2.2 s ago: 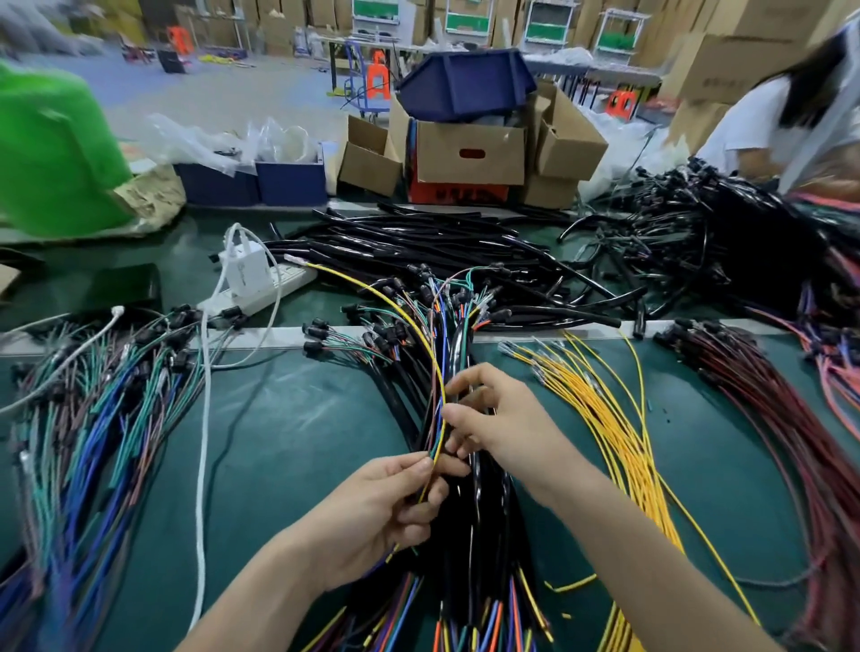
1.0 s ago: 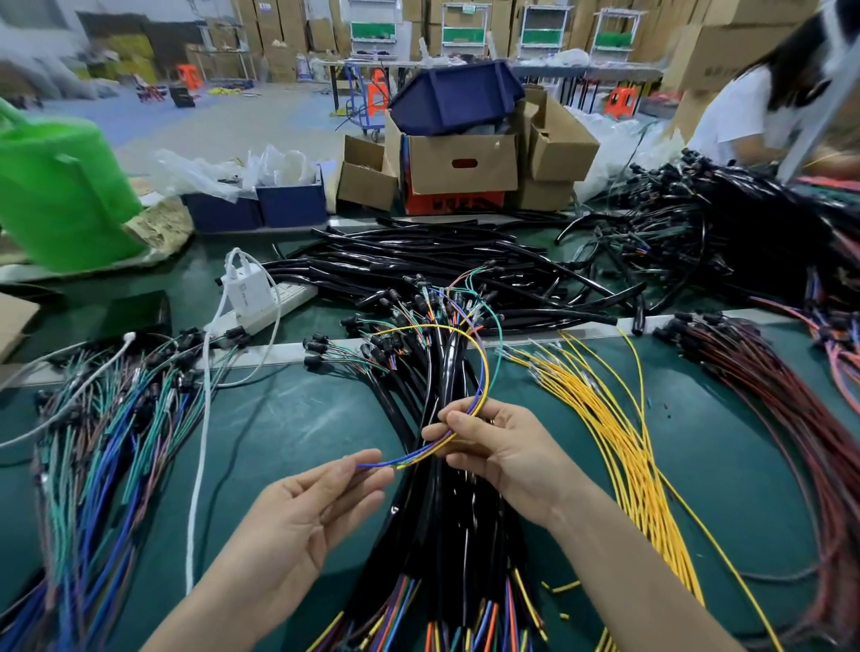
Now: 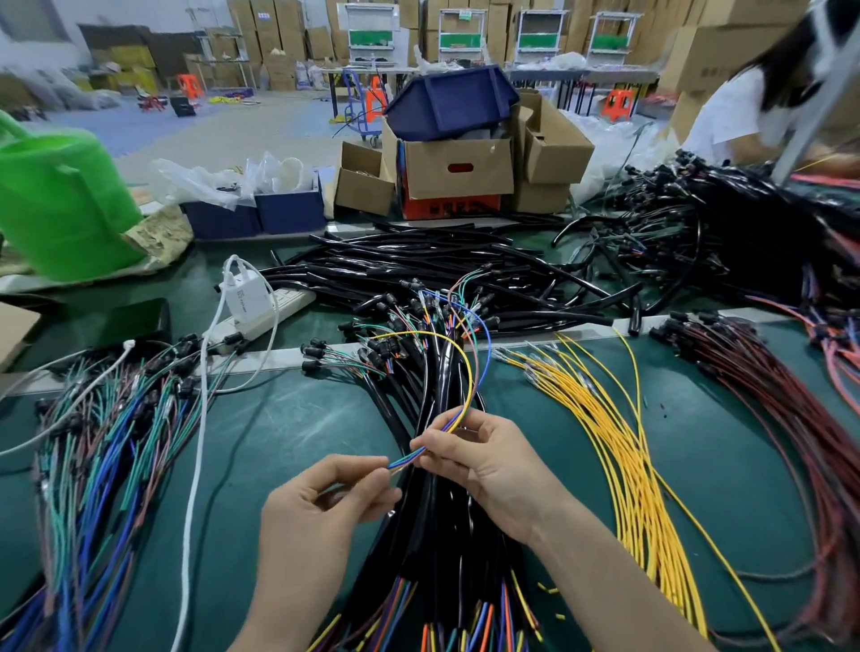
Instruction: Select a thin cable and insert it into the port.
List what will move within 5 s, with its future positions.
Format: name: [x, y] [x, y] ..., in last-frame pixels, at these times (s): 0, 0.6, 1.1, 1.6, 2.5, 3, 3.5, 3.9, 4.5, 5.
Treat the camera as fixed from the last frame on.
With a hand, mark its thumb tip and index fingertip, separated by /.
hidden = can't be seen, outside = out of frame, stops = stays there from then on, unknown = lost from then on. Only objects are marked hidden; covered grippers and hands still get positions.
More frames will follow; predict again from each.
yellow, blue and green wire bunch: [473, 376] [477, 375] [473, 377] [482, 374] [492, 377] [474, 382] [475, 383] [473, 377] [443, 360] [451, 362]
red and black wire pair with connector: hidden hidden hidden hidden hidden hidden [744, 419] [694, 353] [581, 238] [655, 246]
left hand: [385, 477]/[387, 466] [405, 492]/[411, 474] [391, 485]/[404, 485] [401, 482]/[422, 462] [468, 496]/[483, 511] [450, 496]/[469, 513] [451, 497]/[471, 511] [451, 492]/[466, 501] [433, 463]/[443, 474] [438, 466]/[448, 483]
right hand: [419, 437]/[430, 436] [406, 442]/[423, 442] [402, 456]/[416, 446] [426, 448]/[431, 444] [458, 469]/[463, 466] [793, 419]/[791, 408] [727, 401]/[731, 421] [674, 279]/[670, 281] [692, 85]/[635, 128] [627, 190]/[622, 193]

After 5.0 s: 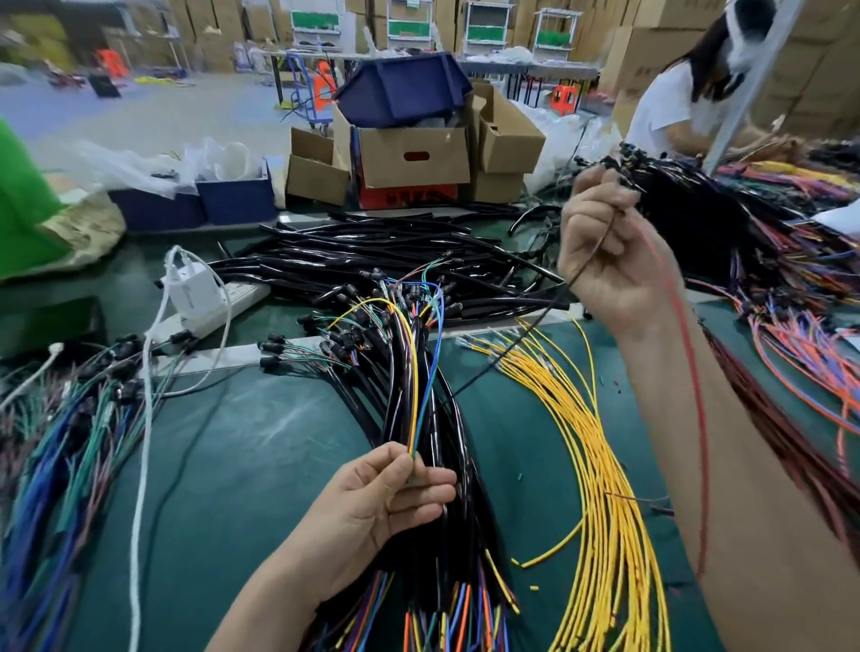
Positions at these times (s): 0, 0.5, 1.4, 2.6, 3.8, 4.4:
yellow, blue and green wire bunch: [419, 350] [418, 349] [413, 344] [439, 360] [440, 368] [441, 370]
red and black wire pair with connector: [611, 229] [540, 365] [526, 381] [555, 406] [538, 398] [541, 405]
left hand: [411, 454]/[422, 470] [409, 457]/[421, 473] [403, 453]/[414, 465] [429, 467]/[440, 479] [435, 476]/[451, 478] [430, 490]/[442, 515]
right hand: [585, 174]/[580, 177] [563, 317]/[557, 354] [514, 507]/[508, 509] [468, 454]/[466, 452] [433, 478]/[442, 471] [434, 497]/[448, 474]

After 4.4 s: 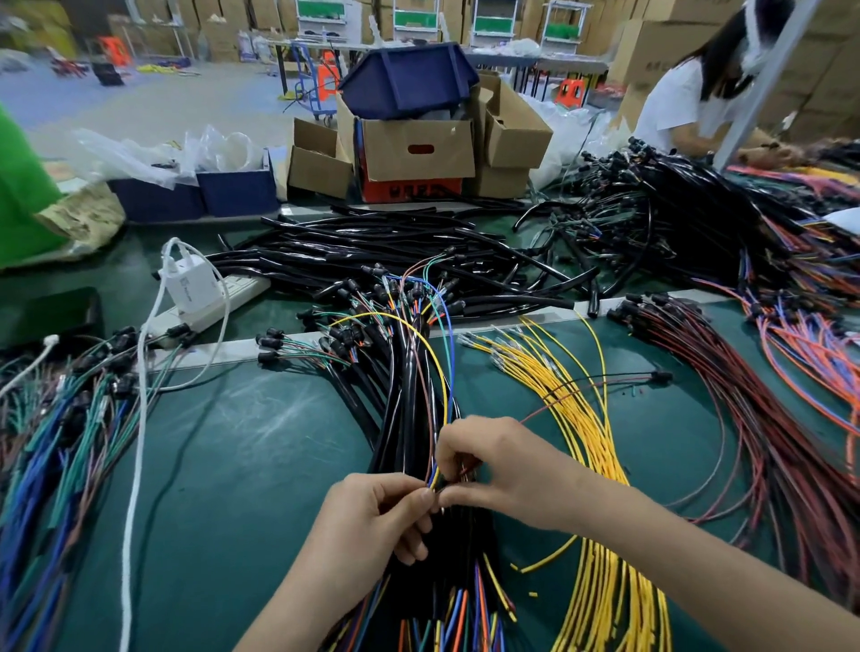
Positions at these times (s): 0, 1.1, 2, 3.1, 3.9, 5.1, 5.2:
red and black wire pair with connector: [544, 407] [548, 407] [550, 409] [565, 404] [546, 420] [538, 420] [535, 423]
orange and blue wire pair with connector: hidden [842, 366] [778, 176] [487, 434] [542, 461] [526, 474] [531, 484]
left hand: [429, 492]/[441, 518] [429, 493]/[445, 515] [429, 494]/[444, 519] [402, 497]/[393, 519] [361, 462]/[360, 494] [306, 488]/[315, 492] [330, 486]/[337, 487]
right hand: [433, 499]/[447, 476] [797, 365]/[799, 361] [856, 99]/[746, 171] [487, 425]/[489, 418] [355, 470]/[330, 421] [378, 451]/[376, 456] [375, 454]/[376, 458]

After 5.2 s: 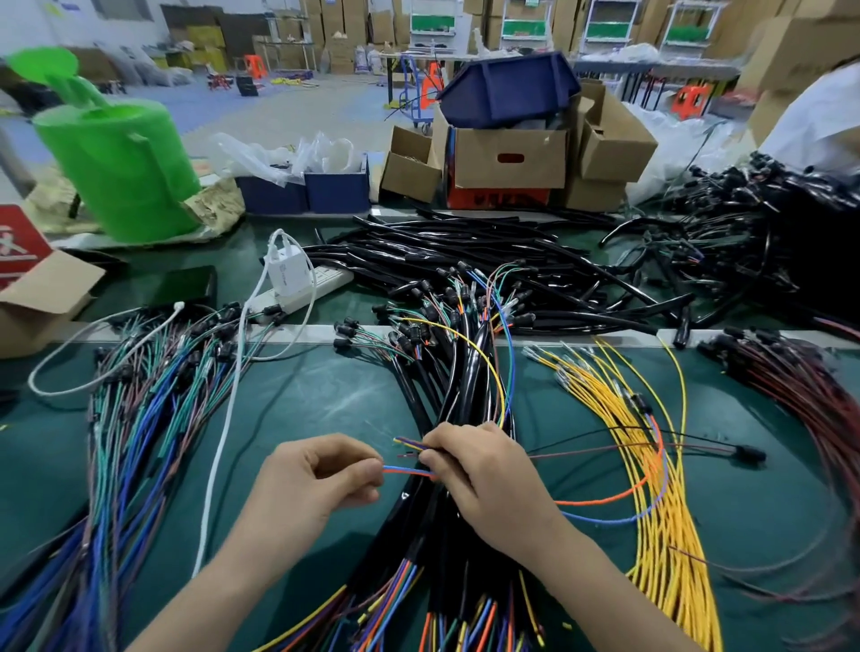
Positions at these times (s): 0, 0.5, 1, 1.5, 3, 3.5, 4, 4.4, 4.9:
yellow, blue and green wire bunch: [501, 380] [500, 380] [497, 384] [496, 386] [516, 391] [519, 383] [523, 374] [499, 365] [499, 366]
red and black wire pair with connector: [591, 448] [592, 450] [590, 453] [589, 453] [615, 453] [622, 449] [629, 444] [618, 450] [618, 452]
orange and blue wire pair with connector: [578, 511] [586, 500] [584, 502] [583, 501] [613, 497] [621, 496] [629, 495] [627, 498] [635, 501]
black sleeve tube: hidden hidden hidden hidden hidden [618, 317] [312, 389] [312, 524] [304, 525]
left hand: [379, 470]/[384, 471] [374, 451]/[395, 441] [392, 471]/[414, 453] [414, 465]/[417, 451] [587, 305]/[593, 300] [649, 320]/[654, 310] [438, 317]/[451, 307] [415, 453]/[435, 447] [425, 434]/[447, 446]

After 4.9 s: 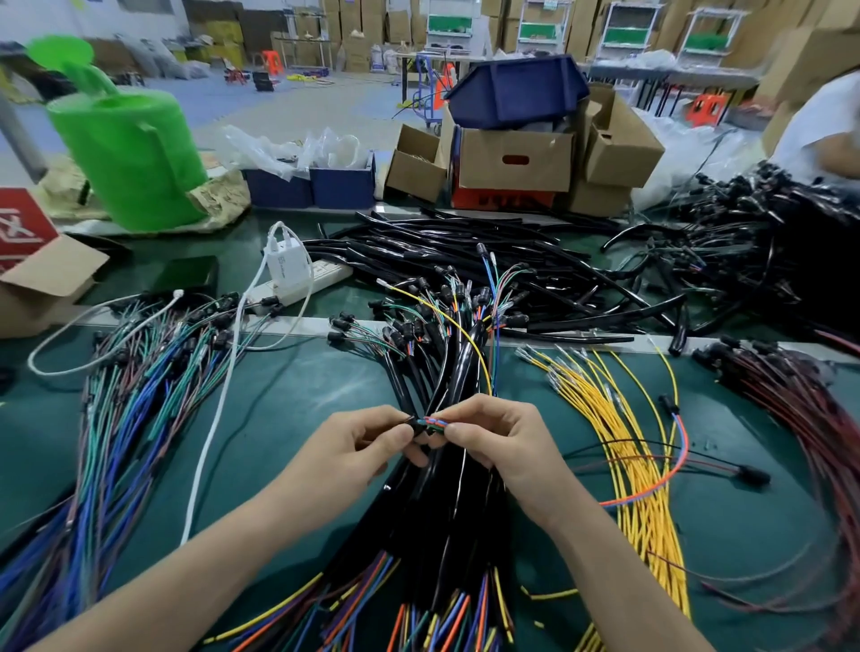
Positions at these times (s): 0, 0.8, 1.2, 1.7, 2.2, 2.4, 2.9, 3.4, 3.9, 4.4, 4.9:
yellow, blue and green wire bunch: [485, 363] [488, 369] [488, 369] [489, 374] [488, 373] [486, 373] [490, 379] [489, 379] [490, 380] [490, 379] [481, 376]
red and black wire pair with connector: [598, 453] [605, 455] [601, 454] [607, 453] [608, 457] [607, 459] [612, 462] [612, 461] [613, 460] [614, 460] [599, 462]
black sleeve tube: [282, 511] [281, 522] [276, 524] [268, 533] [266, 552] [278, 552] [233, 546] [221, 549] [211, 551] [234, 558] [292, 555]
left hand: [408, 427]/[429, 440] [409, 447]/[435, 436] [410, 454]/[431, 449] [413, 475]/[419, 496] [432, 471]/[429, 492] [435, 462]/[431, 491] [412, 466]/[421, 501] [411, 480]/[423, 515] [411, 482]/[431, 521] [424, 460]/[432, 485] [452, 464]/[441, 499]
right hand: [448, 431]/[434, 422] [434, 439]/[434, 438] [433, 448]/[430, 445] [430, 465]/[429, 467] [447, 453]/[436, 451] [448, 458]/[441, 449] [430, 466]/[420, 457] [432, 475]/[420, 471] [435, 480]/[422, 477] [427, 467]/[429, 466] [436, 415]/[433, 436]

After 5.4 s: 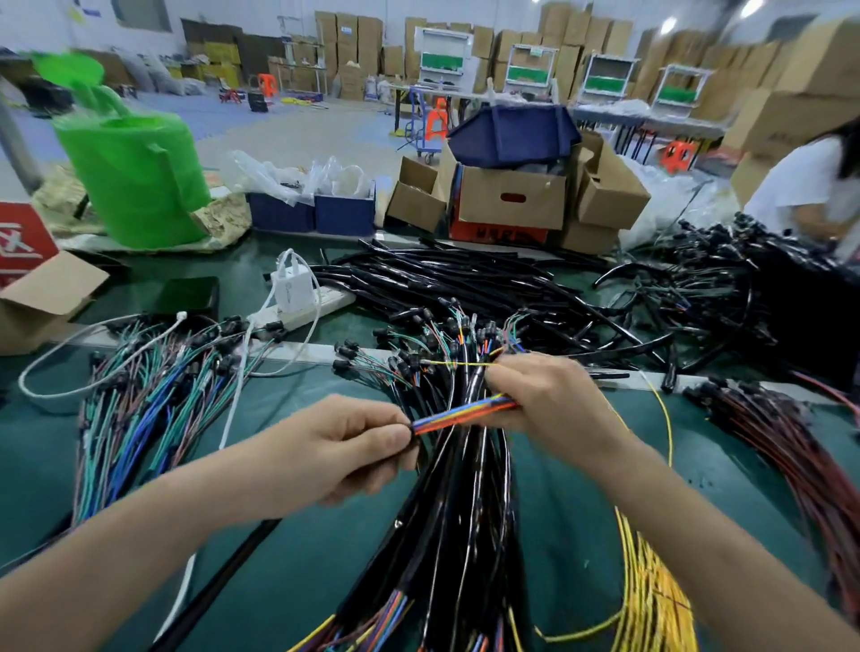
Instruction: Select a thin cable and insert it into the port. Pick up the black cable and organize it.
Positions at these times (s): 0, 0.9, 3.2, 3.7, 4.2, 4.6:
yellow, blue and green wire bunch: [494, 401] [472, 378] hidden hidden hidden hidden
red and black wire pair with connector: [595, 480] [561, 443] hidden hidden hidden hidden
orange and blue wire pair with connector: [508, 402] [481, 378] hidden hidden hidden hidden
black sleeve tube: [262, 531] [250, 509] [393, 528] [456, 451] [451, 458] [451, 458]
left hand: [421, 433]/[407, 473] [415, 407]/[404, 430] [450, 526]/[429, 553] [375, 617]/[399, 517] [236, 410]/[237, 399] [197, 359]/[187, 341]
right hand: [459, 413]/[502, 402] [430, 383]/[460, 376] [423, 588]/[407, 459] [557, 319]/[526, 293] [409, 435]/[410, 400] [415, 435]/[411, 417]

